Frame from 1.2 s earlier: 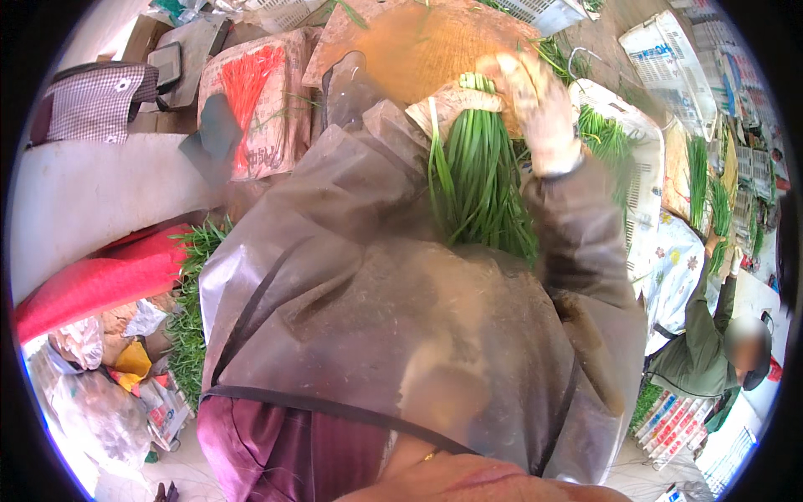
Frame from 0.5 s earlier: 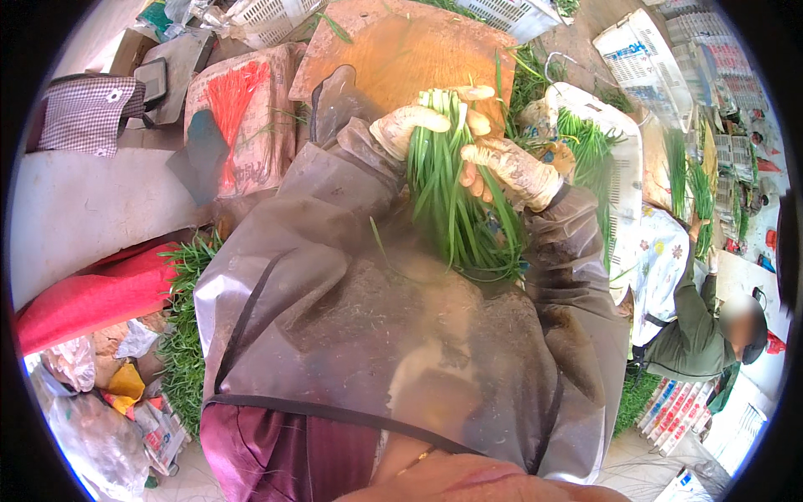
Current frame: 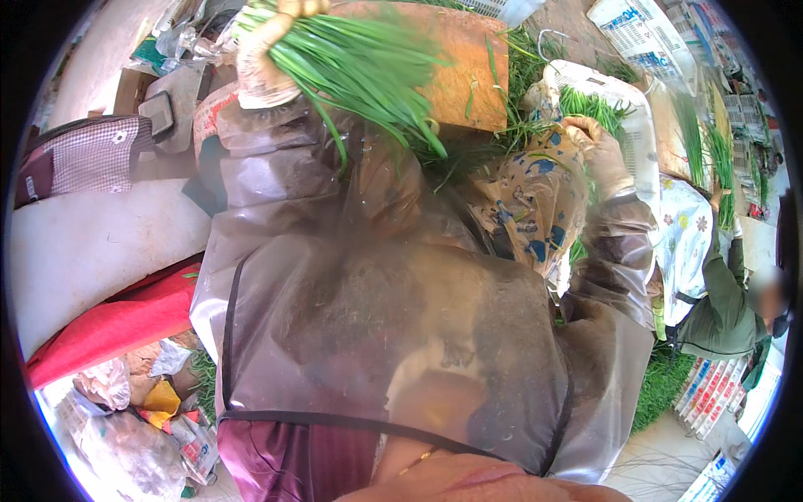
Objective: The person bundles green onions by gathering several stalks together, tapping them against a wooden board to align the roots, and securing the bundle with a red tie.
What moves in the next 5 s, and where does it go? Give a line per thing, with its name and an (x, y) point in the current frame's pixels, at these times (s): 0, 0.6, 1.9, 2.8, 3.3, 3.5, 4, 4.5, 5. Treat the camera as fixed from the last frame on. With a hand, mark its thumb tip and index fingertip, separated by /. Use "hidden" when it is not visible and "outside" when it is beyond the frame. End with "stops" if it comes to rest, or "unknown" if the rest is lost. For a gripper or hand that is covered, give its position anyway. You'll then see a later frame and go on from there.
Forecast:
bunch of green onions: (341, 65) (405, 78) (356, 111) (367, 105) (365, 85) (385, 72) (365, 85) (364, 86) (368, 92)
left hand: (284, 22)/outside (408, 47)/(398, 14) (240, 80)/(231, 65) (275, 71)/(268, 58) (280, 42)/(270, 30) (282, 25)/(281, 19) (239, 59)/(234, 50) (239, 59)/(233, 50) (235, 71)/(230, 62)
right hand: (566, 128)/(564, 119) (563, 110)/(551, 96) (473, 149)/(464, 138) (436, 103)/(441, 97) (516, 103)/(508, 91) (403, 155)/(404, 136) (422, 238)/(408, 223) (443, 117)/(460, 102) (580, 139)/(555, 141)

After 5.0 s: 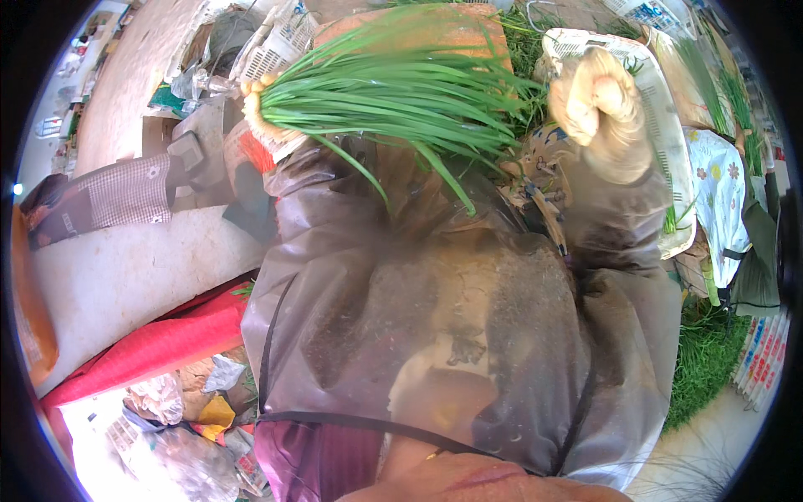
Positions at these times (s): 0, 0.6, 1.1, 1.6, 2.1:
bunch of green onions: (376, 94) (370, 99) (370, 89) (446, 83) (418, 92)
left hand: (250, 97)/(244, 90) (233, 107)/(226, 97) (320, 82)/(308, 63) (534, 120)/(539, 96) (499, 168)/(507, 155)
right hand: (566, 82)/(545, 92) (503, 81)/(499, 84) (556, 94)/(562, 90) (560, 111)/(541, 50) (513, 69)/(498, 49)

